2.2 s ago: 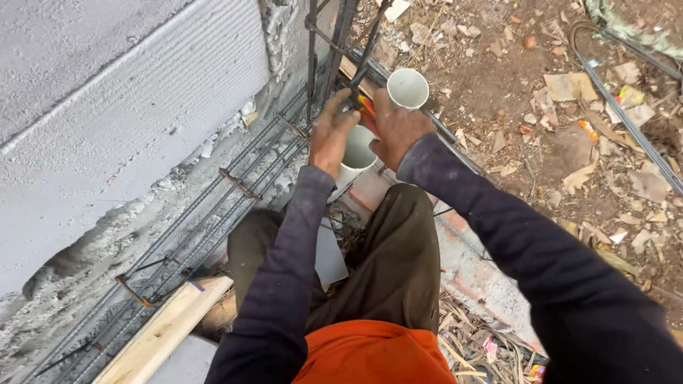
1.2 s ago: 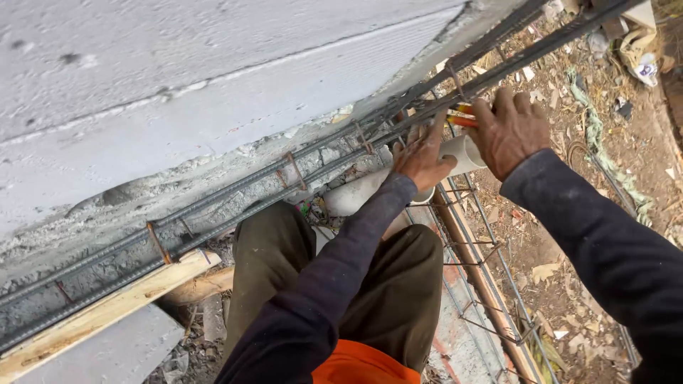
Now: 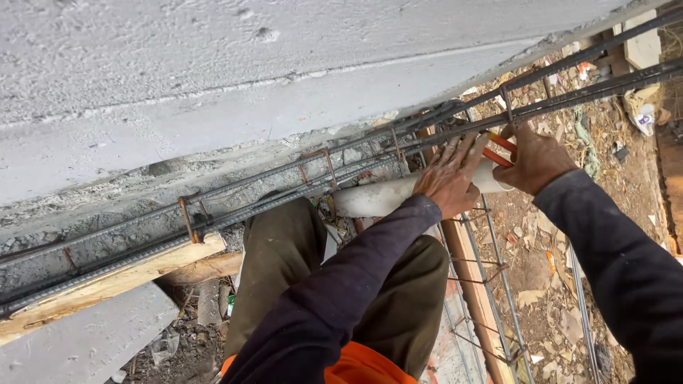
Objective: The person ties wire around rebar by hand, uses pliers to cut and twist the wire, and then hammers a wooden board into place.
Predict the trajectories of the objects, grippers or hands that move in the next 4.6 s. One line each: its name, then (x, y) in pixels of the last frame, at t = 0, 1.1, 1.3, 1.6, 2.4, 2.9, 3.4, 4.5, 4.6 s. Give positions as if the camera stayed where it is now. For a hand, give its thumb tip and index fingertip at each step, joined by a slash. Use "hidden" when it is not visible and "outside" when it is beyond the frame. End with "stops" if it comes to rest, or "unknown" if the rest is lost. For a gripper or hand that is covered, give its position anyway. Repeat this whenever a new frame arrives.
pliers with red and yellow handles: (488, 144) (486, 144) (492, 143) (516, 212) (446, 315) (434, 334) (430, 326) stops
thin tie wire: hidden hidden hidden hidden (454, 258) (429, 261) (424, 273) (470, 308) (470, 310)
left hand: (472, 195)/(483, 136) (470, 190)/(467, 179) (472, 188)/(470, 178) (476, 178)/(474, 164) (457, 256)/(457, 255) (417, 251)/(418, 252) (416, 263)/(413, 265) (453, 313)/(460, 314) (451, 325)/(457, 324)
right hand: (491, 167)/(511, 137) (492, 159)/(506, 156) (497, 171)/(522, 166) (515, 242)/(523, 238) (438, 334)/(443, 337) (428, 350)/(421, 342) (434, 321)/(439, 320) (498, 293)/(479, 280) (498, 288)/(481, 282)

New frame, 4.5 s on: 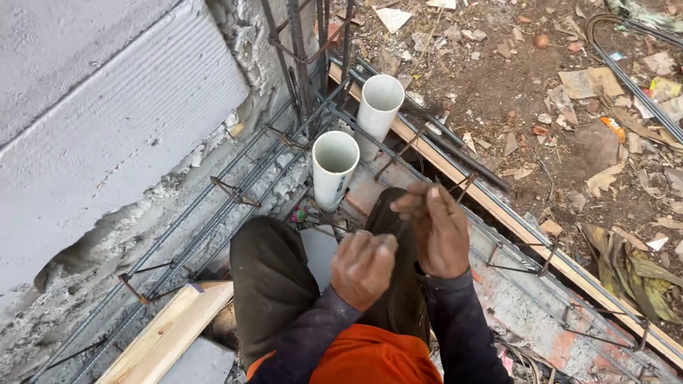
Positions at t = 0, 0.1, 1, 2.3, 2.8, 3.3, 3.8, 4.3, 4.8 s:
thin tie wire: (408, 226) (409, 228) (431, 135) (362, 37) (364, 39) (366, 41) (368, 43) hidden hidden
left hand: (388, 243)/(389, 241) (396, 254)/(396, 251) (398, 197)/(380, 131) (353, 61)/(353, 49) (357, 50)/(355, 47) (367, 40)/(359, 36) (364, 43)/(358, 35) (365, 50)/(359, 37) (358, 53)/(356, 40)
right hand: (436, 192)/(413, 191) (431, 188)/(412, 193) (437, 134)/(436, 148) (375, 39)/(368, 36) (376, 43)/(371, 37) (375, 40)/(377, 44) (380, 40)/(384, 46) (402, 48)/(405, 42) (450, 264)/(456, 247)

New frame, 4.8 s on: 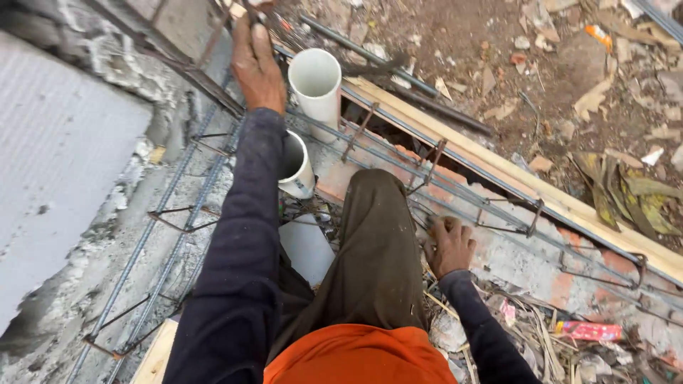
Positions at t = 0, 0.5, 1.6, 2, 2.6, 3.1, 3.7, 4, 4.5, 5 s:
pliers with red and yellow handles: (435, 233) (439, 234) outside outside outside outside outside (356, 17) (358, 10) (355, 17)
left hand: (255, 24)/(249, 4) (252, 18)/outside (254, 16)/outside (257, 14)/(252, 6) (258, 14)/(254, 4) (260, 13)/(255, 4) (263, 16)/(266, 20) (263, 19)/(265, 16) (260, 21)/(254, 10) (257, 23)/(247, 3)
right hand: (426, 236)/(431, 217) (426, 243)/(438, 236) outside/(362, 1) outside outside (345, 35)/(359, 14) (337, 4)/(355, 1) (350, 43)/(371, 21) (367, 19)/(383, 10) (370, 40)/(378, 9)

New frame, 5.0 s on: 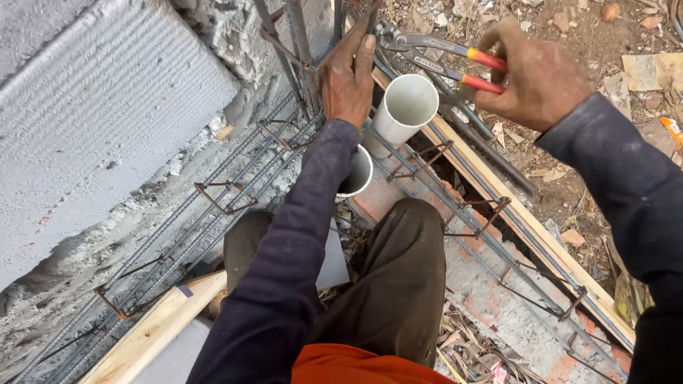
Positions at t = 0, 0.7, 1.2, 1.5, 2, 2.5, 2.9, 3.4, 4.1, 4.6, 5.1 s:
pliers with red and yellow handles: (467, 66) (458, 79) (460, 70) (462, 73) (460, 80) (467, 56) (459, 84) (467, 73) (462, 70) (463, 76) (461, 80)
right hand: (474, 92)/(492, 65) (465, 108)/(479, 93) (479, 73)/(485, 94) (470, 96)/(486, 91) (482, 75)/(489, 111) (475, 89)/(494, 66) (480, 76)/(481, 113) (482, 78)/(485, 85) (472, 87)/(482, 86) (468, 106)/(489, 70) (481, 91)/(482, 103)

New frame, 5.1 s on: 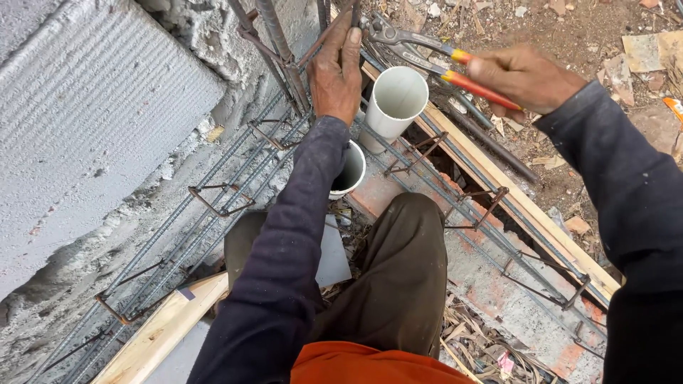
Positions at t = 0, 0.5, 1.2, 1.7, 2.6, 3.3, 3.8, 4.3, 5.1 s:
pliers with red and yellow handles: (449, 64) (453, 62) (450, 62) (442, 67) (462, 33) (458, 65) (450, 61) (478, 184) (373, 308)
left hand: (354, 35)/(346, 10) (353, 37)/(346, 11) (352, 33)/(345, 9) (354, 30)/(347, 9) (355, 30)/(347, 10) (354, 27)/(348, 10) (352, 26)/(346, 8) (355, 49)/(346, 17) (346, 260)/(349, 254)
right hand: (470, 74)/(472, 87) (471, 62)/(488, 76) (474, 45)/(486, 59) (450, 82)/(455, 84) (476, 52)/(489, 46) (481, 66)/(491, 94) (470, 84)/(474, 84) (502, 213)/(479, 229) (377, 338)/(364, 325)

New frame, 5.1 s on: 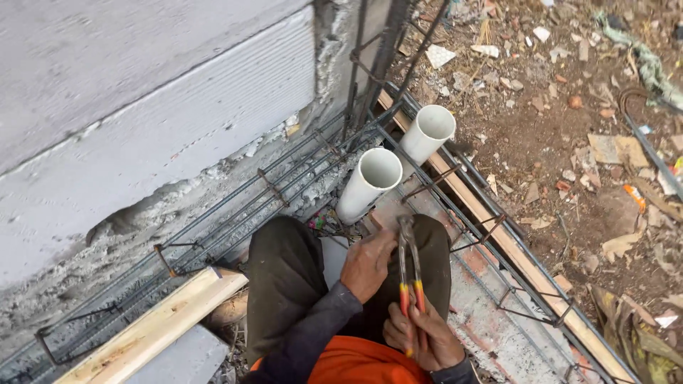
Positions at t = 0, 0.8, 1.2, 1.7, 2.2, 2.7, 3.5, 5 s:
pliers with red and yellow handles: (411, 283) (454, 288) (452, 279) (457, 290) (461, 303) stops
thin tie wire: hidden (376, 249) (380, 248) (408, 251) (389, 201) (406, 101) hidden (355, 93)
left hand: (388, 244)/(390, 241) (382, 257)/(380, 254) (381, 252)/(380, 252) (403, 256)/(399, 254) (370, 210)/(373, 204) (343, 106)/(345, 93) (340, 105)/(346, 93) (349, 91)/(349, 87)
right hand: (417, 303)/(403, 296) (447, 287)/(458, 283) (441, 287)/(445, 275) (417, 257)/(410, 254) (409, 203)/(408, 204) (424, 99)/(422, 104) (374, 80)/(373, 73) (360, 94)/(355, 83)

